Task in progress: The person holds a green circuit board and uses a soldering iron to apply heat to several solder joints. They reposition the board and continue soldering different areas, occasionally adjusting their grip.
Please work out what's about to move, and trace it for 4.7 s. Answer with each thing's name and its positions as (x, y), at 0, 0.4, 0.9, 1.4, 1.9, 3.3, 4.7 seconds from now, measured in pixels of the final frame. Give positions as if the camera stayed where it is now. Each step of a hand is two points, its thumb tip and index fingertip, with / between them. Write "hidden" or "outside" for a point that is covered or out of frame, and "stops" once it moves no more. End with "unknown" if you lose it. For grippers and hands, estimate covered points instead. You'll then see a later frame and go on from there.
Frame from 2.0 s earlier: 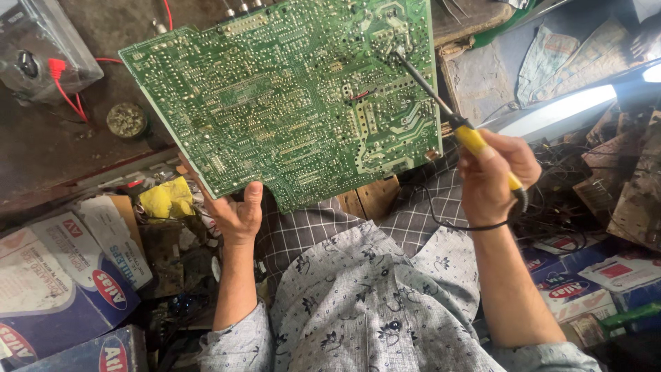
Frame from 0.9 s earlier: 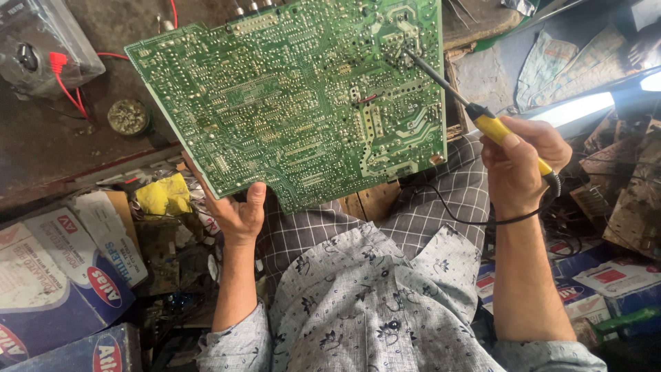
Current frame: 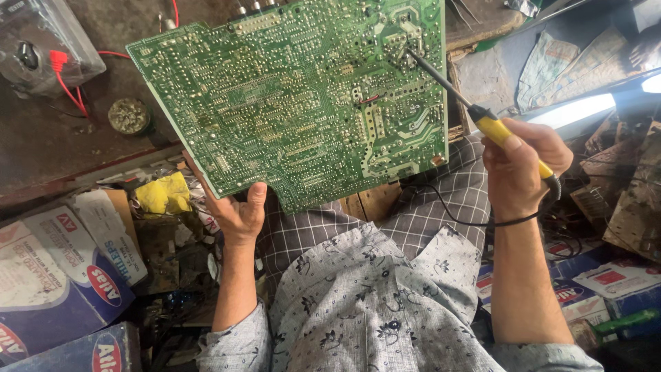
yellow-handled soldering iron: (483, 119) (474, 129) (460, 136) (477, 124) (475, 126) (468, 130) (464, 135)
right hand: (516, 138)/(504, 130) (491, 149)/(496, 138) (469, 158)/(478, 145) (509, 144)/(498, 135) (506, 147)/(496, 137) (493, 150)/(486, 139) (481, 155)/(488, 142)

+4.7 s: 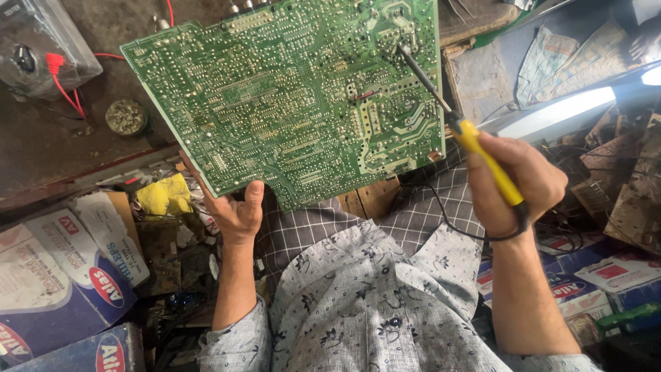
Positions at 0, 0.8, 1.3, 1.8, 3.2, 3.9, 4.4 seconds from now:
yellow-handled soldering iron: (463, 130) (453, 128) (455, 127) (454, 127) (477, 115) (472, 120) (467, 124)
right hand: (479, 149)/(487, 136) (460, 148)/(471, 134) (461, 147)/(470, 137) (460, 148)/(471, 136) (509, 133)/(499, 124) (502, 140)/(497, 128) (478, 142)/(487, 128)

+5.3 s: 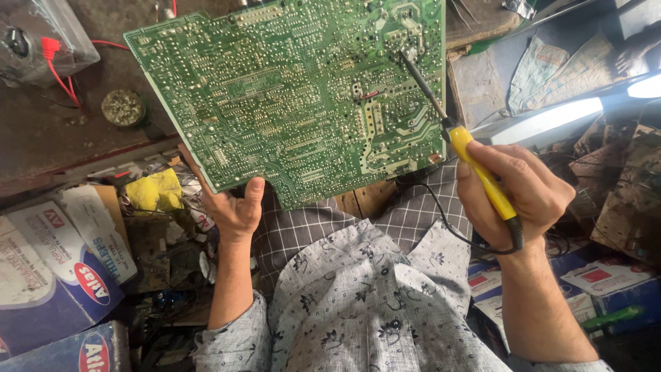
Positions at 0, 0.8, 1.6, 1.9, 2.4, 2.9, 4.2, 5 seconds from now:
yellow-handled soldering iron: (458, 136) (460, 135) (454, 136) (464, 131) (481, 120) (483, 116) (475, 121) (473, 124)
right hand: (467, 155)/(476, 140) (469, 151)/(477, 138) (461, 155)/(469, 142) (480, 143)/(488, 136) (513, 136)/(500, 130) (516, 130)/(500, 128) (506, 136)/(492, 130) (504, 139)/(494, 132)

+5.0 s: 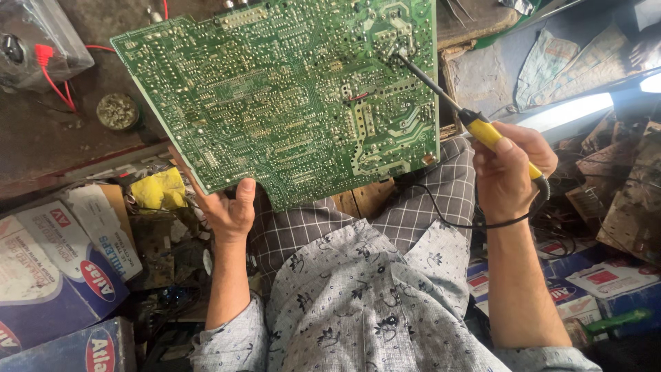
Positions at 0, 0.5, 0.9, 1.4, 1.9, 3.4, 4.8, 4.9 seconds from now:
large green circuit board: (289, 94) (290, 96) (290, 96) (289, 95) (289, 94) (286, 94) (283, 82) (282, 82)
yellow-handled soldering iron: (474, 123) (473, 125) (472, 125) (516, 117) (512, 139) (466, 133) (450, 131) (451, 130)
left hand: (251, 182)/(174, 144) (249, 184)/(174, 147) (249, 185)/(172, 149) (248, 185)/(173, 149) (251, 182)/(173, 146) (245, 179)/(182, 145) (365, 74)/outside (364, 74)/outside
right hand: (507, 138)/(496, 131) (508, 142)/(497, 131) (507, 142)/(496, 131) (549, 132)/(537, 132) (547, 155)/(544, 148) (489, 153)/(487, 139) (472, 151)/(470, 138) (472, 151)/(471, 137)

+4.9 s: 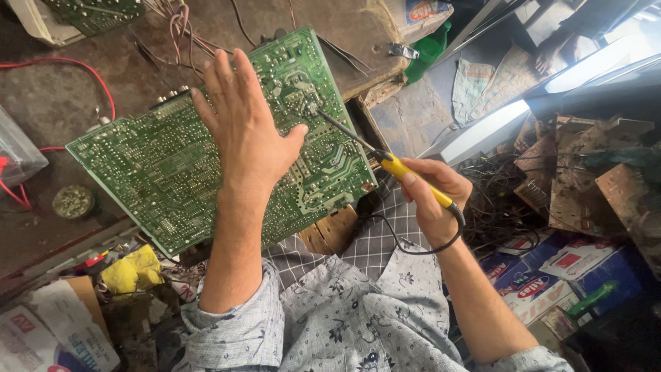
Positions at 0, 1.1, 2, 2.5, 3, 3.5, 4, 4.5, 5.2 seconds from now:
yellow-handled soldering iron: (388, 160) (396, 152) (394, 158) (390, 161) (373, 170) (393, 159) (387, 158) stops
left hand: (303, 127)/(234, 52) (302, 114)/(249, 44) (302, 115)/(250, 47) (301, 116)/(248, 46) (296, 115)/(245, 41) (301, 114)/(249, 42) (301, 112)/(250, 45) stops
right hand: (411, 174)/(407, 162) (421, 164)/(417, 158) (417, 172)/(414, 163) (412, 175)/(409, 167) (390, 185)/(394, 175) (418, 173)/(415, 168) (410, 172)/(405, 166) stops

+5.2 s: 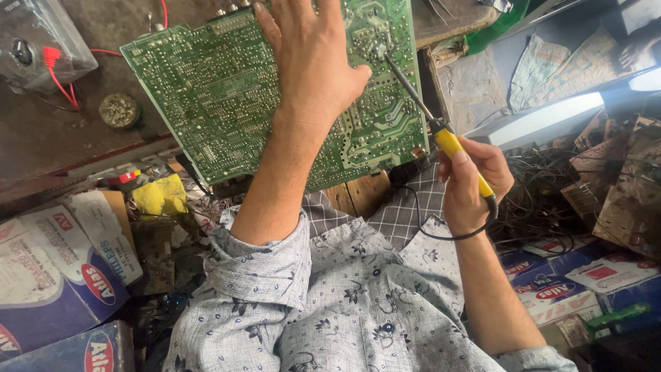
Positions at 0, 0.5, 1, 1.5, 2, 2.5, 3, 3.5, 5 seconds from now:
yellow-handled soldering iron: (441, 131) (442, 130) (452, 123) (452, 126) (448, 125) (448, 124) (463, 127) (449, 123) (423, 126)
right hand: (463, 150)/(461, 143) (464, 150)/(461, 143) (462, 142)/(472, 131) (459, 147)/(463, 129) (456, 148)/(461, 131) (458, 149)/(467, 135) (475, 146)/(484, 131) (457, 145)/(464, 127) (427, 150)/(433, 132)

